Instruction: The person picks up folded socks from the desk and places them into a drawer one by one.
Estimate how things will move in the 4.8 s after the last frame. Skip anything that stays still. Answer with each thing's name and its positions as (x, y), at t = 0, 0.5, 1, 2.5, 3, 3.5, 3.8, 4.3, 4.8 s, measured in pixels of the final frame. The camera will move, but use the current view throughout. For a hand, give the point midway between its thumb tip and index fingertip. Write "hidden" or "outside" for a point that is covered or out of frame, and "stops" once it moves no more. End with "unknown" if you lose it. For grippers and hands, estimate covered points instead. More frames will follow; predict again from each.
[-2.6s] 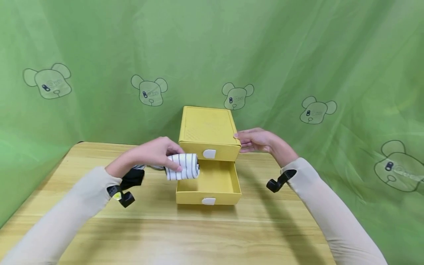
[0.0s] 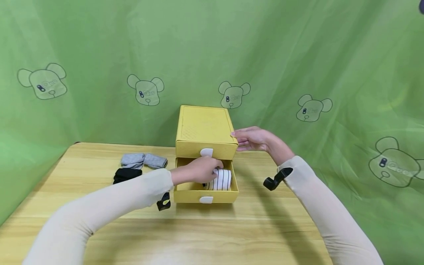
black folded socks: (127, 175) (127, 175) (127, 175) (126, 178) (127, 179) (128, 180) (129, 179) (131, 174) (149, 163)
left hand: (230, 170) (222, 169) (176, 146) (133, 173) (135, 176) (138, 175) (139, 172) (140, 167) (158, 157)

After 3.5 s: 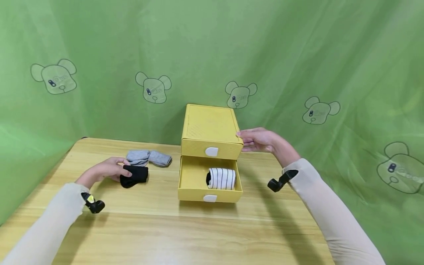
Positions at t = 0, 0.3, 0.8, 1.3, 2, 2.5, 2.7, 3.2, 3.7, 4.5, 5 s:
black folded socks: (134, 176) (134, 175) (136, 170) (155, 160) (187, 164) (194, 171) (197, 172) (196, 174) (194, 178) (193, 180) (196, 170)
left hand: (143, 172) (144, 169) (146, 165) (163, 155) (195, 158) (203, 166) (205, 166) (205, 166) (205, 170) (208, 173) (228, 195)

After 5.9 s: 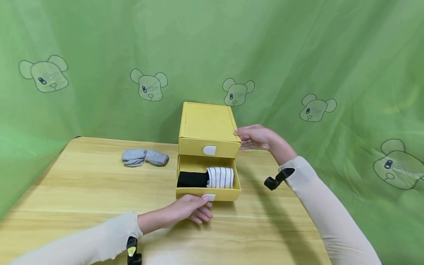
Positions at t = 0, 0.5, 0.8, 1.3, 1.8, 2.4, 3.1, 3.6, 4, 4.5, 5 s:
yellow drawer with white tab: (208, 193) (207, 183) (208, 181) (207, 174) (207, 168) (207, 164) stops
yellow drawer with white tab: hidden hidden hidden hidden (211, 179) (211, 179) (211, 179) (204, 178) (204, 178) (205, 187) (204, 193)
left hand: (221, 200) (220, 189) (220, 186) (220, 179) (219, 172) (218, 167) (211, 177) (213, 180) (214, 181) (214, 191) (215, 199)

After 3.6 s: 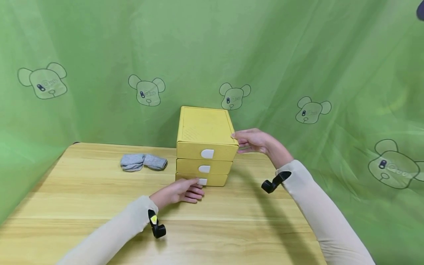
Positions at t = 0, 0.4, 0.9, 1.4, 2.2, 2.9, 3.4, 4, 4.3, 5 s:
yellow drawer with white tab: (202, 180) (202, 180) (203, 189) (203, 196) (204, 200) (203, 208) stops
left hand: (211, 183) (212, 184) (213, 194) (213, 202) (213, 205) (211, 215) (191, 188) (172, 156) (170, 157) (170, 163)

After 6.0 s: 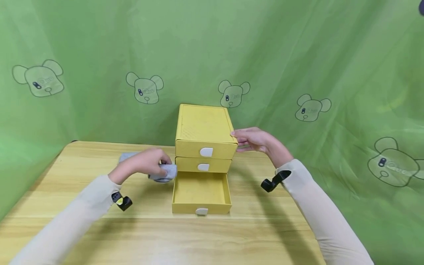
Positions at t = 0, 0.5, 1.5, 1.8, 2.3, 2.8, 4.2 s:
gray folded socks: (164, 173) (195, 183) (216, 189) (216, 190) stops
left hand: (179, 171) (210, 181) (229, 188) (227, 189) (231, 186) (221, 180) (143, 157)

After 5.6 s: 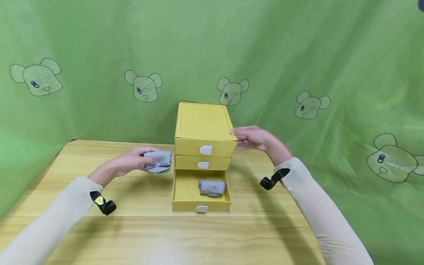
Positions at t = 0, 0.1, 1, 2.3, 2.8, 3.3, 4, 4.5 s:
gray folded socks: (158, 161) (164, 164) (187, 181) (190, 189) (190, 187) stops
left hand: (170, 159) (176, 162) (198, 176) (201, 184) (199, 180) (197, 181) (203, 180) (214, 208)

